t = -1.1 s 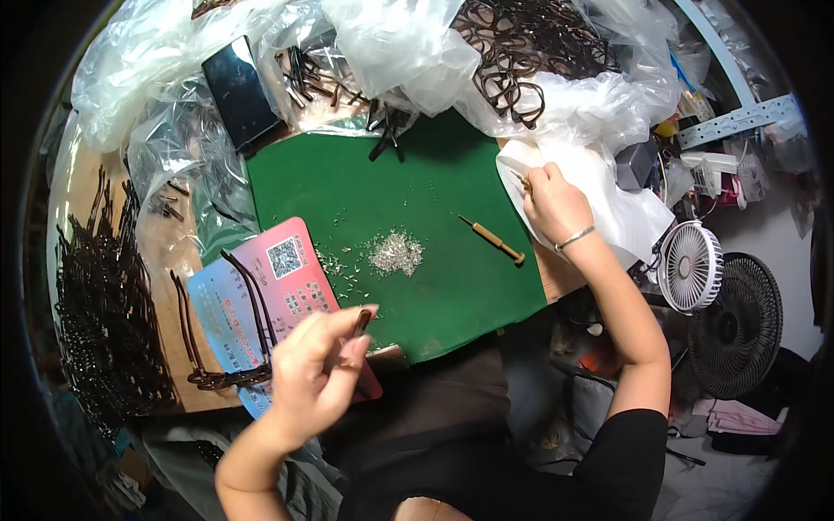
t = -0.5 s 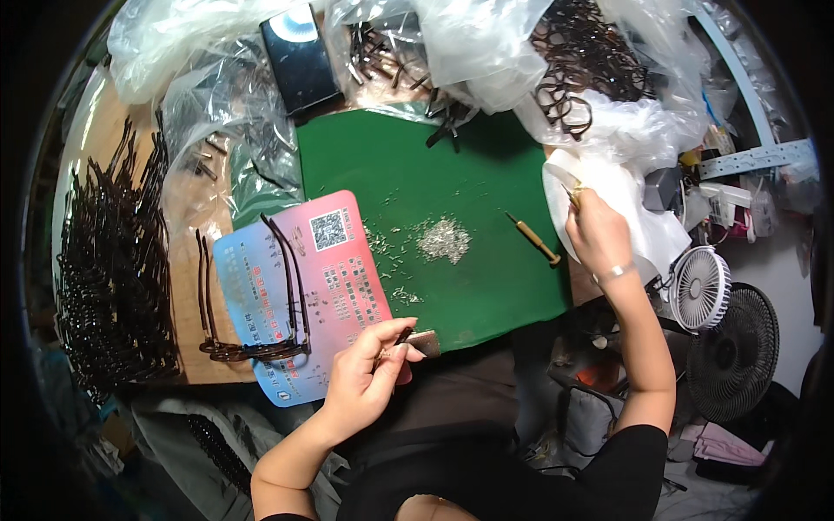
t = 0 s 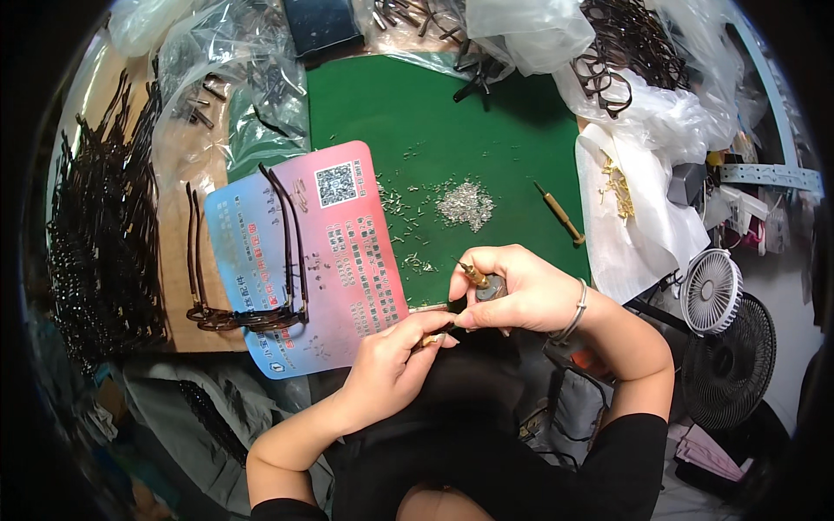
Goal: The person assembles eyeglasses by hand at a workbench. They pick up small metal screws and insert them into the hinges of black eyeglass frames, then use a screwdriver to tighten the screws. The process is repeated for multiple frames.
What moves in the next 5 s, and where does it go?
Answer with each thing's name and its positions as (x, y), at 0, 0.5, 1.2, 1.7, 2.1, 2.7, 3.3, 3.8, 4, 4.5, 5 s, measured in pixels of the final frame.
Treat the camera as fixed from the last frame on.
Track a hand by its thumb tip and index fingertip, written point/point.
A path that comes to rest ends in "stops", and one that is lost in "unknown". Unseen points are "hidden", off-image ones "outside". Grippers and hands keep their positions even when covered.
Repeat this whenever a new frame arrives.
brass screwdriver with grey grip: (483, 283) (470, 304) (500, 277) (518, 260) (514, 259) (434, 317) (428, 309) (455, 273) (471, 264) (567, 84) (520, 322)
pair of dark eyeglass temple arms: (431, 339) (427, 346) (398, 308) (393, 310) (389, 311) (400, 323) (406, 319) (393, 335) (387, 341) (373, 358) (348, 303)
dark brown eyeglass front: hidden hidden hidden hidden hidden hidden hidden (620, 90) (620, 90) (606, 76) (449, 296)
left hand: (434, 337)/(451, 316) (431, 345)/(450, 312) (399, 308)/(407, 278) (394, 314)/(402, 289) (393, 312)/(399, 285) (397, 313)/(400, 279) (396, 311)/(399, 277) (383, 292)/(386, 255) (378, 294)/(393, 276) (372, 355)/(385, 285) (362, 282)/(355, 276)
right hand: (460, 319)/(458, 302) (444, 332)/(452, 307) (507, 283)/(504, 242) (498, 276)/(487, 238) (495, 278)/(478, 245) (438, 334)/(412, 304) (424, 315)/(405, 302) (455, 298)/(451, 264) (464, 281)/(465, 258) (573, 100)/(578, 90) (504, 331)/(497, 309)

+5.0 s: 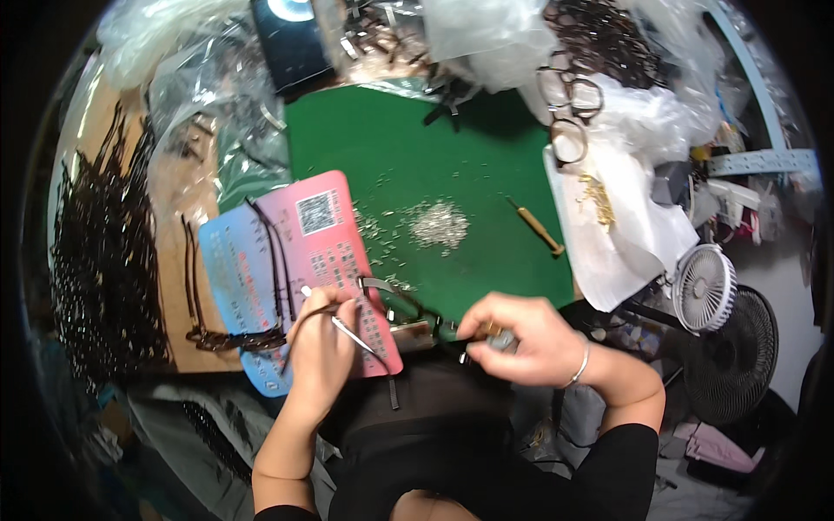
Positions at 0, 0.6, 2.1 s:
brass screwdriver with grey grip: (496, 337) (452, 338) (459, 305)
pair of dark eyeglass temple arms: (335, 326) (318, 332) (340, 347)
dark brown eyeglass front: (417, 317) (379, 356) (375, 372)
left hand: (347, 306)/(341, 300) (352, 301)/(353, 296) (343, 331)/(366, 303)
right hand: (481, 347)/(472, 325) (435, 361)/(432, 328) (450, 318)/(422, 291)

